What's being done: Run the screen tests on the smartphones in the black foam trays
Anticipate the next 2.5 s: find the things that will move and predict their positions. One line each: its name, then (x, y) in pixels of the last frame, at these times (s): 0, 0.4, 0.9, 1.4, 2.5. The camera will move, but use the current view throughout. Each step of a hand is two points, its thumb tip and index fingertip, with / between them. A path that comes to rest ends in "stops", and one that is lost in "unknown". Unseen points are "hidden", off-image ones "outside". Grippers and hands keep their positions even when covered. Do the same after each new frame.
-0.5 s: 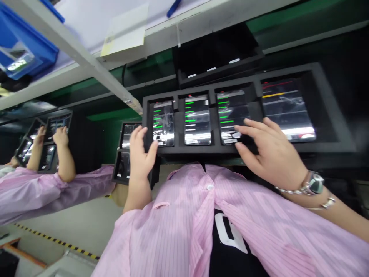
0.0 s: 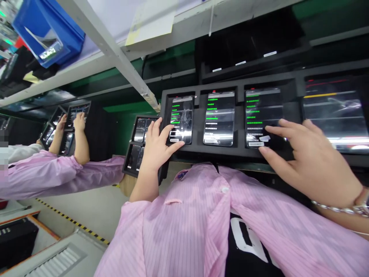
black foam tray holding four smartphones: (257, 119) (257, 119) (269, 107) (259, 108) (259, 108)
left hand: (186, 142)/(175, 126) (219, 147)/(212, 122) (157, 131)/(144, 109) (176, 145)/(171, 131) (217, 148)/(204, 121)
right hand: (263, 151)/(268, 127) (318, 145)/(341, 115) unknown

